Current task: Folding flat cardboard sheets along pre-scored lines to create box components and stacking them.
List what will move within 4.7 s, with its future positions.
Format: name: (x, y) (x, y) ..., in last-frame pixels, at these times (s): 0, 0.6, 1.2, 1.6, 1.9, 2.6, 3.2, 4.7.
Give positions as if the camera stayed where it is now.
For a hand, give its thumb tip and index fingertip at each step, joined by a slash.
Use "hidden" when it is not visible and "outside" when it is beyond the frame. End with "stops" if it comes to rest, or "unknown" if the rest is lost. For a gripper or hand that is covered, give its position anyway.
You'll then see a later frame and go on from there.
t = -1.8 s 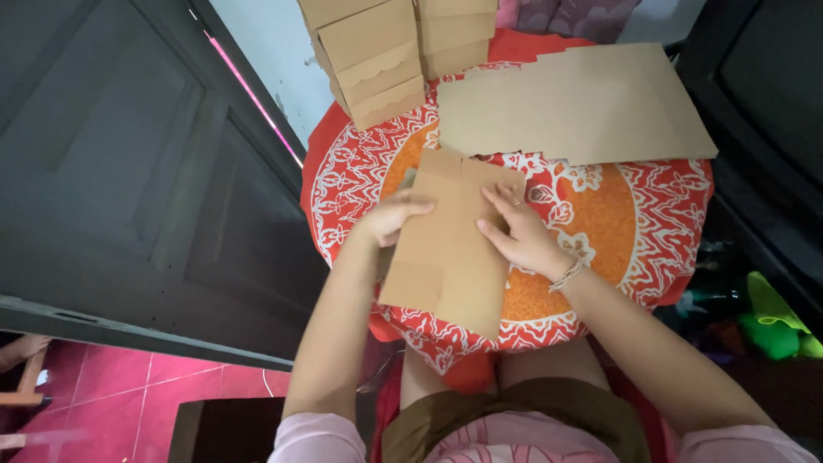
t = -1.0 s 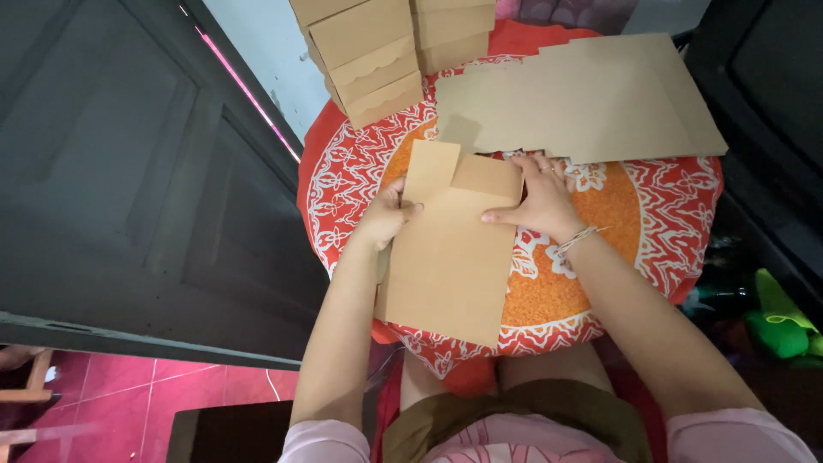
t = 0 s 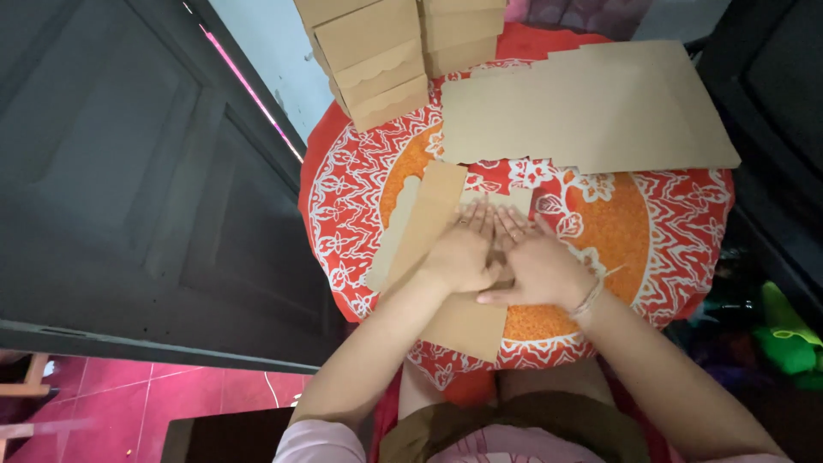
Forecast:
die-cut brown cardboard box blank: (445, 257) (449, 260) (456, 257) (456, 258) (457, 258) (465, 246) (537, 270) (500, 211)
left hand: (499, 267)/(491, 213) (506, 262)/(469, 198) (488, 250)/(440, 202) (477, 249)/(469, 197) (469, 236)/(437, 194) (420, 232)/(427, 213) (522, 395)/(565, 306) (517, 283)/(529, 252)
right hand: (477, 307)/(496, 221) (481, 302)/(505, 222) (479, 289)/(513, 218) (475, 272)/(490, 210) (481, 254)/(497, 212) (533, 167)/(535, 165) (641, 156)/(619, 162) (534, 268)/(526, 260)

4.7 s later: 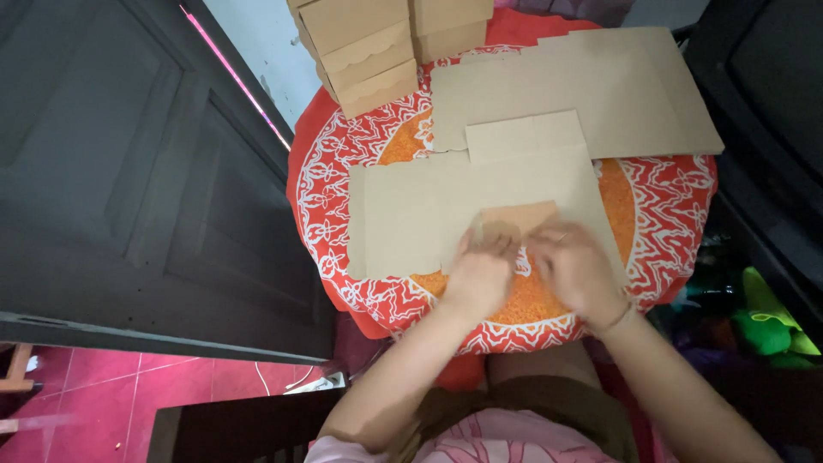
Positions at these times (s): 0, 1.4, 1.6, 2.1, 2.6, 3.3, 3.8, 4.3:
die-cut brown cardboard box blank: (489, 199) (490, 200) (488, 198) (485, 197) (486, 200) (492, 204) (482, 211) (427, 210)
left hand: (506, 270)/(517, 240) (514, 283)/(498, 246) (527, 287)/(523, 246) (504, 281)/(474, 237) (501, 282)/(496, 242) (505, 294)/(485, 247) (510, 324)/(513, 280) (499, 317)/(488, 292)
right hand: (522, 256)/(514, 248) (534, 280)/(553, 243) (531, 275)/(553, 241) (542, 277)/(558, 242) (538, 279)/(560, 242) (613, 224)/(610, 227) (574, 242)/(567, 244) (506, 217)/(450, 221)

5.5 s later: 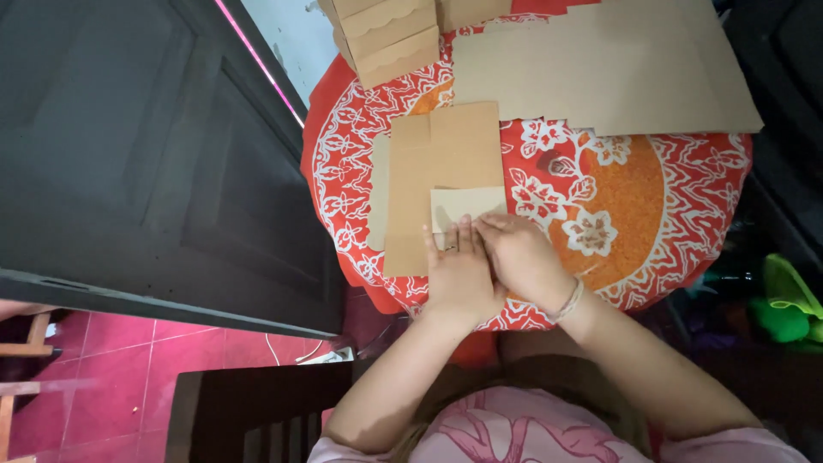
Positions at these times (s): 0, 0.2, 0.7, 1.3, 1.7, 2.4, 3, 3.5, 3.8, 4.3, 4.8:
die-cut brown cardboard box blank: (444, 190) (445, 190) (444, 188) (446, 185) (445, 188) (441, 183) (442, 183) (444, 181) (443, 186) (454, 183) (514, 228)
left hand: (504, 283)/(476, 226) (501, 290)/(467, 223) (503, 271)/(472, 226) (478, 255)/(443, 226) (508, 275)/(479, 225) (498, 254)/(479, 222) (448, 257)/(428, 229) (445, 261)/(450, 250) (438, 258)/(445, 251) (499, 285)/(417, 223) (563, 359)/(567, 259)
right hand: (483, 242)/(475, 224) (497, 253)/(488, 228) (476, 251)/(478, 227) (493, 260)/(500, 227) (492, 281)/(485, 229) (487, 280)/(479, 228) (492, 273)/(505, 227) (512, 266)/(550, 190) (497, 264)/(492, 242) (526, 284)/(516, 288) (539, 377)/(527, 319)

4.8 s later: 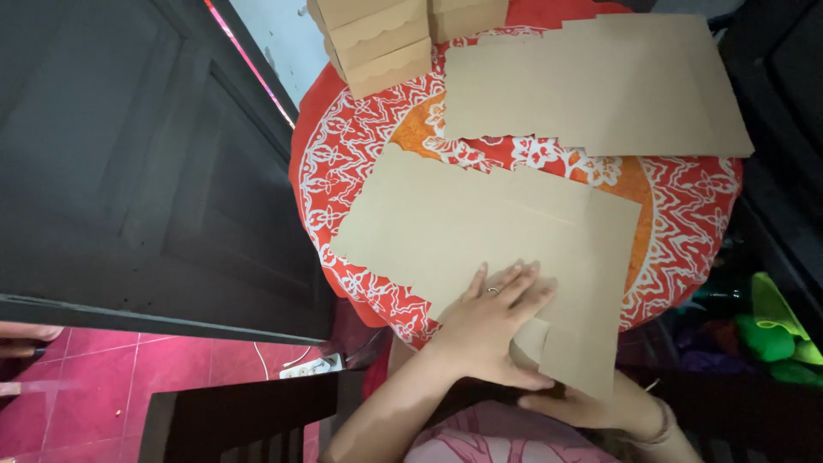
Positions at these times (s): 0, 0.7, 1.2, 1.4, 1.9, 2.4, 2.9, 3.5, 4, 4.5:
die-cut brown cardboard box blank: (502, 251) (522, 254) (516, 234) (476, 191) (459, 216) (466, 223) (472, 233) (527, 238) (509, 191) (506, 187)
left hand: (548, 391)/(554, 286) (491, 363)/(506, 274) (484, 308)/(505, 287) (456, 298)/(460, 285) (510, 317)/(493, 270) (426, 263)/(369, 229) (424, 252)/(419, 238) (507, 335)/(499, 270) (479, 309)/(461, 254) (468, 282)/(438, 229)
right hand: (524, 403)/(513, 344) (637, 310)/(628, 282) (618, 298)/(621, 254) (549, 272)/(544, 232) (512, 283)/(498, 250) (537, 248)/(543, 197) (547, 236)/(548, 194) (631, 262)/(619, 221) (612, 142)/(639, 95) (475, 284)/(495, 222)

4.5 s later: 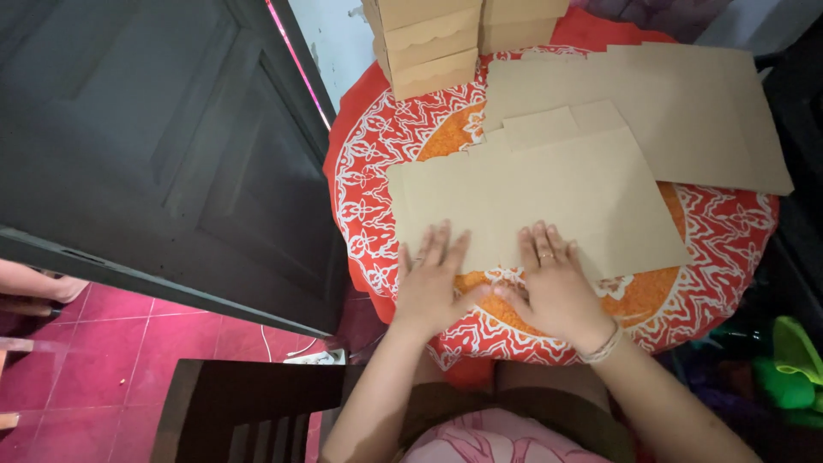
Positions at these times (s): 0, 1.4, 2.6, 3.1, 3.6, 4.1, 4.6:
die-cut brown cardboard box blank: (540, 199) (510, 209) (501, 238) (503, 232) (507, 243) (509, 249) (510, 271)
left hand: (494, 288)/(468, 234) (480, 337)/(514, 319) (490, 334)/(480, 336) (533, 365)/(524, 345) (498, 334)/(498, 358) (456, 345)/(465, 359) (450, 351)/(450, 321)
right hand: (498, 292)/(524, 233) (627, 188)/(667, 155) (563, 347)/(554, 334) (574, 344)/(549, 342) (558, 348)/(547, 349) (573, 353)/(574, 357) (615, 354)/(615, 337)

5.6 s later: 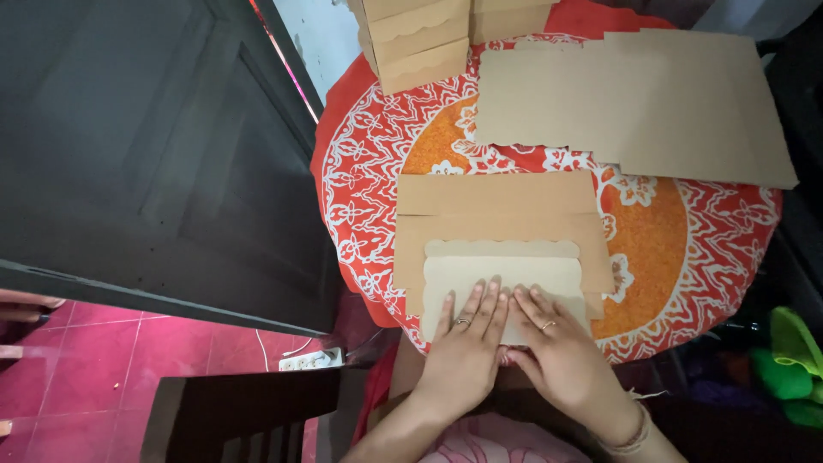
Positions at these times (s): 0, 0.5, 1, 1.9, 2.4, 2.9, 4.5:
die-cut brown cardboard box blank: (502, 257) (505, 255) (505, 258) (500, 239) (502, 237) (501, 235) (495, 261)
left hand: (504, 347)/(505, 295) (485, 367)/(475, 304) (467, 343)/(419, 274) (474, 296)/(471, 248) (488, 332)/(483, 279) (506, 345)/(507, 295) (494, 328)/(519, 285)
right hand: (508, 353)/(509, 303) (529, 374)/(549, 311) (542, 353)/(587, 273) (547, 277)/(547, 253) (535, 330)/(528, 293) (511, 330)/(508, 298) (659, 263)/(585, 225)

